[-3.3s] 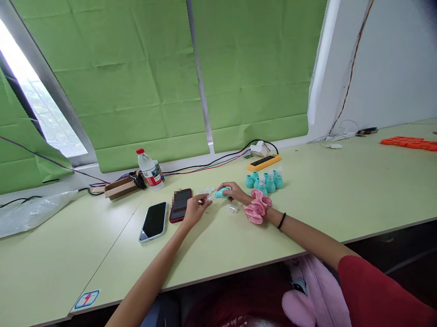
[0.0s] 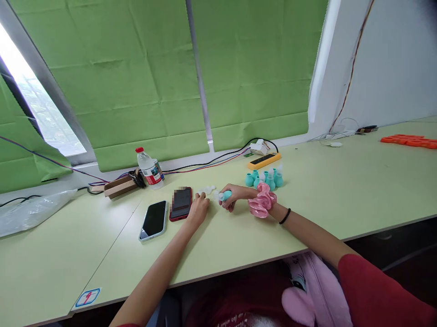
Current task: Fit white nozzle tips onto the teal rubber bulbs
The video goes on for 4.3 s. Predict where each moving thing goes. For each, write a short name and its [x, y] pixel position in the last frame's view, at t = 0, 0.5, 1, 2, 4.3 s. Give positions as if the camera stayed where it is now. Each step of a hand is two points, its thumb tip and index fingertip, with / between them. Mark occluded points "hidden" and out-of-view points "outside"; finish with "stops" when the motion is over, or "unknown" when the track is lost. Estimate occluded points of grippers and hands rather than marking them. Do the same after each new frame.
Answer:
teal rubber bulb: [227, 195] [227, 196] [226, 195] [224, 193] [218, 205]
translucent white nozzle tip: [221, 197] [221, 197] [219, 196] [215, 194] [208, 193]
left hand: [202, 205]/[209, 206] [203, 204]/[209, 205] [206, 193]/[209, 191] [209, 197]/[210, 194] [202, 189]/[208, 187]

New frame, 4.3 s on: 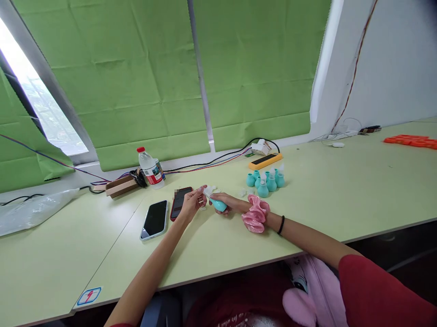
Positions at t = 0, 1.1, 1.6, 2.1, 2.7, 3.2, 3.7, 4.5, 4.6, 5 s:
teal rubber bulb: [219, 205] hidden [235, 184] stops
translucent white nozzle tip: [209, 193] hidden [234, 173] stops
translucent white nozzle tip: hidden [221, 199] [222, 199] [222, 199] [219, 203] [215, 205] stops
left hand: [203, 188]/[209, 187] [202, 204]/[205, 206] [204, 203]/[210, 201] [207, 206]/[209, 207] [208, 204]/[212, 203] [211, 205]/[213, 200] [213, 205]/[216, 201] [209, 206]/[217, 201] stops
right hand: [211, 195]/[212, 204] [225, 183]/[222, 172] unknown

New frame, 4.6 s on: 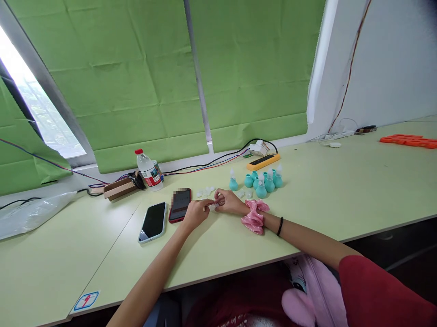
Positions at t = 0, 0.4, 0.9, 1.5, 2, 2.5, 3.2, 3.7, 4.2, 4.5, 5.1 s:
teal rubber bulb: [249, 182] [249, 182] [249, 182] [249, 182] hidden hidden [211, 207] [213, 210] [211, 204] [208, 204] [208, 208]
translucent white nozzle tip: [214, 206] [214, 207] [212, 205] [209, 204] [210, 200] [212, 201] [214, 201] [215, 201] [218, 197] [217, 199] [217, 205]
left hand: [206, 207]/[216, 202] [206, 210]/[216, 205] [207, 203]/[209, 197] [211, 203]/[210, 204] [212, 201]/[212, 201] [211, 199]/[213, 201] [209, 197]/[211, 197] [212, 201]/[216, 194] [213, 208]/[216, 195] [216, 205]/[214, 202] [217, 210]/[215, 210]
right hand: [217, 210]/[216, 200] [216, 210]/[215, 201] [216, 209]/[215, 201] [214, 204]/[212, 197] [239, 181]/[234, 164] [245, 186]/[244, 188] [211, 211]/[210, 200] [212, 207]/[214, 202] [216, 197]/[218, 198] [217, 199]/[216, 198] [219, 209]/[219, 206]

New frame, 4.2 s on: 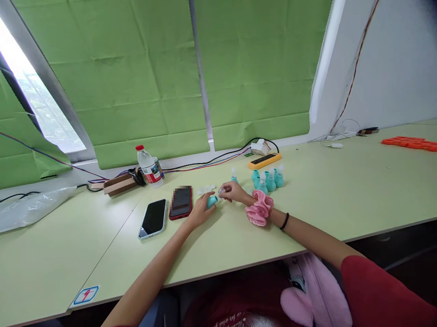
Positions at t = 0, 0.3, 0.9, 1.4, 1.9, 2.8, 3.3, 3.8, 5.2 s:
teal rubber bulb: [212, 202] [209, 202] [209, 206] [207, 201] [202, 210] [208, 208] [205, 201] [205, 203] hidden
translucent white nozzle tip: [218, 195] [218, 196] [218, 203] [217, 196] [213, 205] [217, 208] [212, 196] [211, 197] [219, 202]
left hand: [213, 206]/[217, 193] [217, 203]/[215, 199] [218, 208]/[216, 207] [217, 204]/[215, 206] [212, 213]/[211, 214] [216, 213]/[215, 211] [215, 200]/[211, 206] [215, 200]/[213, 207] unknown
right hand: [217, 195]/[219, 196] [218, 197]/[217, 196] [220, 207]/[220, 204] [220, 200]/[218, 194] [216, 208]/[217, 208] [219, 212]/[220, 213] [225, 183]/[223, 183] [232, 197]/[232, 197] [224, 200]/[221, 202]

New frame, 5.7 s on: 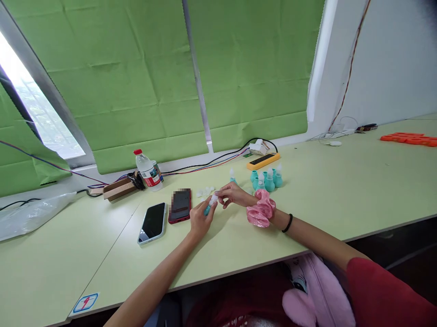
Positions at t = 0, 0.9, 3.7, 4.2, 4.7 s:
teal rubber bulb: [208, 210] [243, 177] [247, 183] stops
translucent white nozzle tip: [214, 200] [242, 168] [246, 172] stops
left hand: [215, 205]/[214, 196] [220, 213]/[218, 202] [215, 196]/[220, 188] [213, 199]/[220, 198] [217, 201]/[219, 201]
right hand: [216, 194]/[218, 201] [241, 164]/[242, 169] [246, 214]/[254, 219] [225, 204]/[224, 201] [226, 196]/[227, 200]

